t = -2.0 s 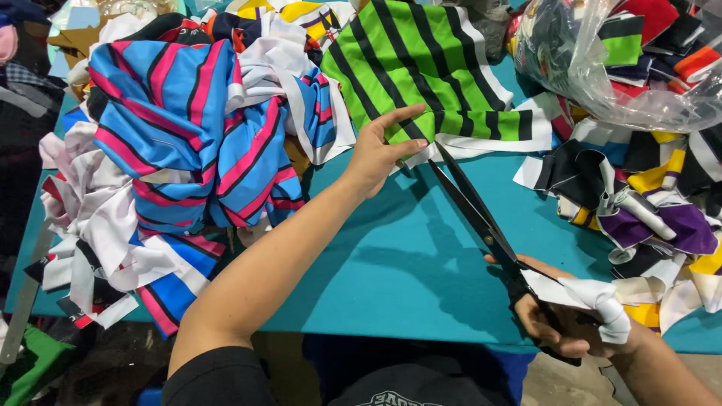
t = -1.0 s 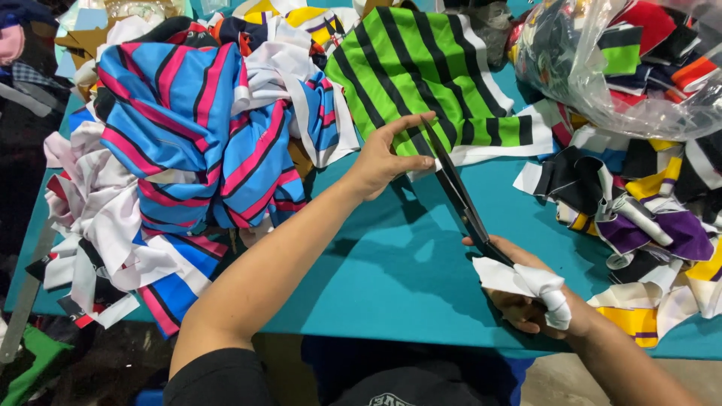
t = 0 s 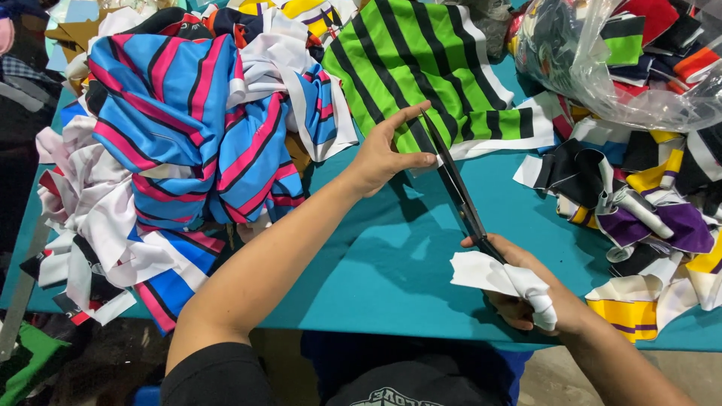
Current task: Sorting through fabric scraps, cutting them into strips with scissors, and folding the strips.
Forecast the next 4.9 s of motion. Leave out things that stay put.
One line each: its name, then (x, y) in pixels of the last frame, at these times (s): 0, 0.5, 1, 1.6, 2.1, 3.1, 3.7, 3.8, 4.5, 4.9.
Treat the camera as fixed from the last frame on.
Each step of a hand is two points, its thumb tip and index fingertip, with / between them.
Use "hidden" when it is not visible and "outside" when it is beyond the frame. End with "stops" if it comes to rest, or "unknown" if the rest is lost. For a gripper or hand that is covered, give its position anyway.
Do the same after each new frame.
large black scissors with white cloth-wrapped handle: (475, 228) (474, 229) (472, 229) (594, 217) (531, 107) (520, 94) (520, 90) (520, 90) (515, 107) (511, 109)
green and black striped fabric: (421, 72) (421, 73) (420, 73) (413, 72) (422, 90) (430, 90) (435, 99) (433, 82) (425, 95) (421, 93)
left hand: (435, 159)/(429, 106) (434, 155)/(430, 105) (427, 147)/(428, 105) (423, 144)/(418, 102) (469, 209)/(478, 155) (440, 118)/(484, 101) (451, 101)/(427, 124) (458, 111)/(441, 124) (506, 193)/(481, 174) (497, 190)/(529, 162)
right hand: (486, 262)/(461, 247) (484, 285)/(459, 246) (482, 284)/(460, 250) (597, 288)/(605, 214) (499, 182)/(538, 97) (491, 138)/(534, 81) (496, 136)/(529, 84) (498, 134)/(529, 83) (509, 162)/(518, 102) (499, 174)/(516, 109)

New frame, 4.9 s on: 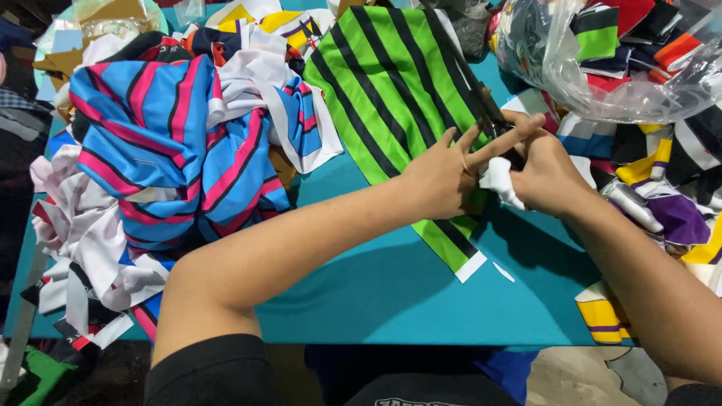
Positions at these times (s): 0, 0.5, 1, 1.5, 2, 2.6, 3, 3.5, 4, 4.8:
large black scissors with white cloth-wrapped handle: (489, 113) (489, 114) (540, 105) (501, 108) (491, 113) (514, 91) (461, 116) (497, 87) (474, 73) (466, 87)
green and black striped fabric: (400, 101) (401, 110) (409, 115) (402, 105) (412, 125) (422, 101) (408, 102) (405, 96) (393, 92) (391, 88)
left hand: (482, 193)/(513, 164) (502, 273)/(476, 261) (504, 263)/(498, 248) (463, 157)/(448, 171) (403, 66)/(377, 73) (383, 53)/(377, 36) (383, 137)/(369, 137) (402, 138)/(399, 99) (405, 145)/(424, 134) (403, 139)/(418, 129)
right hand: (480, 179)/(494, 112) (486, 158)/(495, 114) (499, 146)/(534, 87) (484, 165)/(510, 102) (489, 167)/(504, 108) (483, 152)/(520, 83) (486, 170)/(479, 103) (464, 142)/(503, 73) (446, 110)/(476, 58) (460, 101)/(461, 72)

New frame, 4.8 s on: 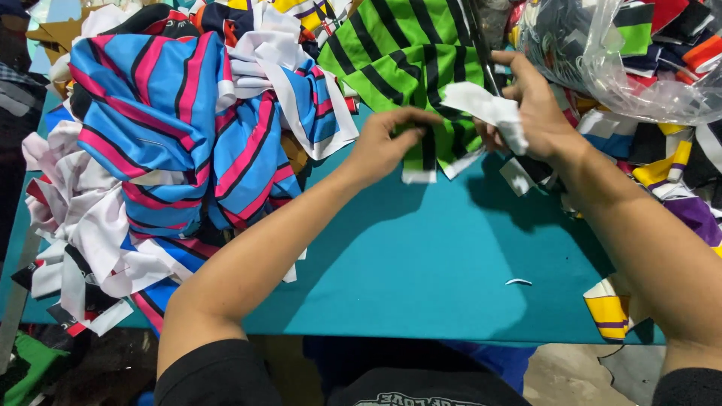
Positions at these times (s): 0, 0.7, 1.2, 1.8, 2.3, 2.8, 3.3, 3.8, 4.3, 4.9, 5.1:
large black scissors with white cloth-wrapped handle: (490, 79) (508, 164) (500, 134) (521, 169) (519, 170) (473, 171) (468, 174) stops
green and black striped fabric: (412, 77) (412, 61) (407, 62) (416, 64) (417, 62) (418, 61) (417, 64) stops
left hand: (422, 130)/(439, 120) (408, 109)/(409, 73) (415, 131)/(433, 116) (408, 115)/(418, 99) (409, 116)/(405, 78) (419, 128)/(406, 68) (419, 127)/(394, 63) (420, 129)/(393, 63) (407, 103)/(396, 63) (416, 119)/(399, 67) (416, 119)/(397, 65)
right hand: (484, 93)/(484, 63) (568, 212)/(514, 172) (522, 141)/(508, 201) (584, 198)/(533, 197) (598, 201)/(527, 168) (520, 205)/(471, 183) (491, 203)/(461, 193) (488, 216)/(461, 193) (492, 221)/(461, 187) (489, 207)/(460, 187) (491, 219)/(460, 193)

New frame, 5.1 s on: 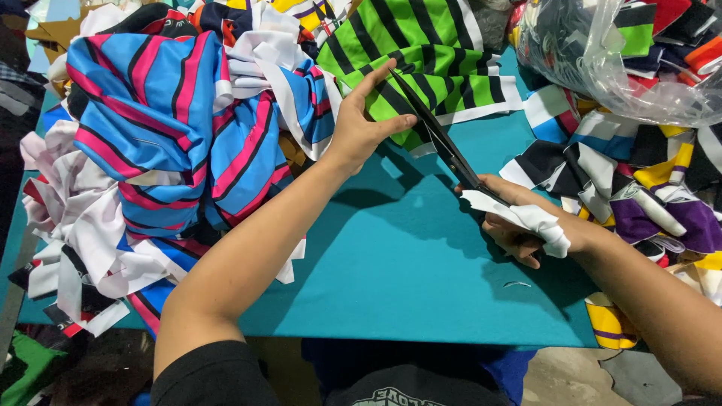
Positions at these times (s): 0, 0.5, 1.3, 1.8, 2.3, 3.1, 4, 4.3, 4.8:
large black scissors with white cloth-wrapped handle: (464, 173) (463, 172) (463, 173) (462, 172) (461, 173) (460, 173) (483, 176) (564, 151) (483, 59)
green and black striped fabric: (412, 64) (411, 64) (411, 64) (411, 63) (411, 63) (410, 64) (407, 64) (409, 63) (410, 81)
left hand: (413, 118)/(395, 63) (415, 120)/(395, 64) (413, 118)/(393, 63) (408, 112)/(390, 59) (416, 125)/(395, 59) (422, 130)/(386, 61) (383, 106)/(379, 60) (382, 98)/(390, 73) (423, 133)/(446, 111)
right hand: (488, 220)/(458, 193) (491, 226)/(457, 192) (488, 223)/(457, 195) (489, 230)/(456, 196) (483, 221)/(456, 196) (484, 225)/(458, 196) (523, 227)/(495, 179) (540, 224)/(566, 135) (485, 123)/(501, 57)

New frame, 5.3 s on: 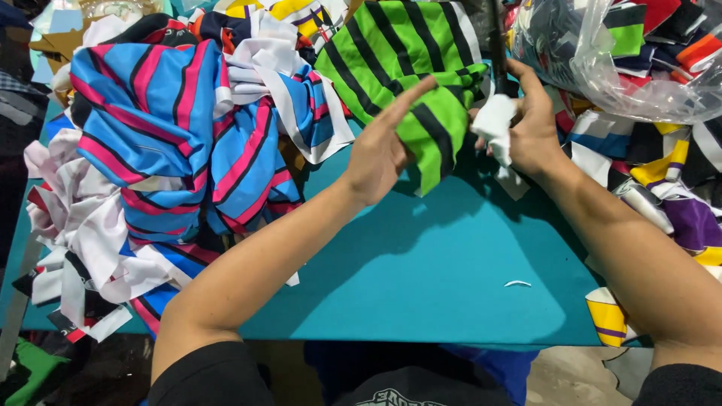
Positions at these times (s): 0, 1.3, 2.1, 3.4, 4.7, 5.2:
large black scissors with white cloth-wrapped handle: (499, 68) (531, 92) (496, 118) (450, 192) (437, 194) (440, 194)
green and black striped fabric: (412, 85) (413, 92) (403, 98) (409, 86) stops
left hand: (406, 106)/(433, 86) (429, 147)/(427, 109) (406, 153)/(424, 147) (397, 140)/(362, 74) (402, 144)/(361, 77) (387, 123)/(366, 75)
right hand: (500, 79)/(488, 76) (470, 135)/(530, 70) (504, 126)/(481, 180) (472, 221)/(438, 205) (445, 240)/(427, 213) (448, 230)/(428, 211)

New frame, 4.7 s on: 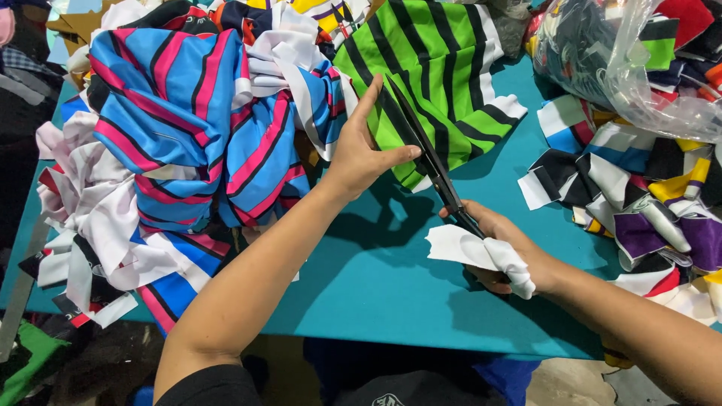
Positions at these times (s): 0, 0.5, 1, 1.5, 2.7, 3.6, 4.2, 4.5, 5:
left hand: (418, 147)/(380, 76) (404, 125)/(385, 75) (397, 115)/(382, 71) (413, 133)/(386, 74) (398, 121)/(386, 77) (415, 142)/(384, 74) (396, 118)/(384, 77) (407, 129)/(385, 74) (415, 139)/(379, 73)

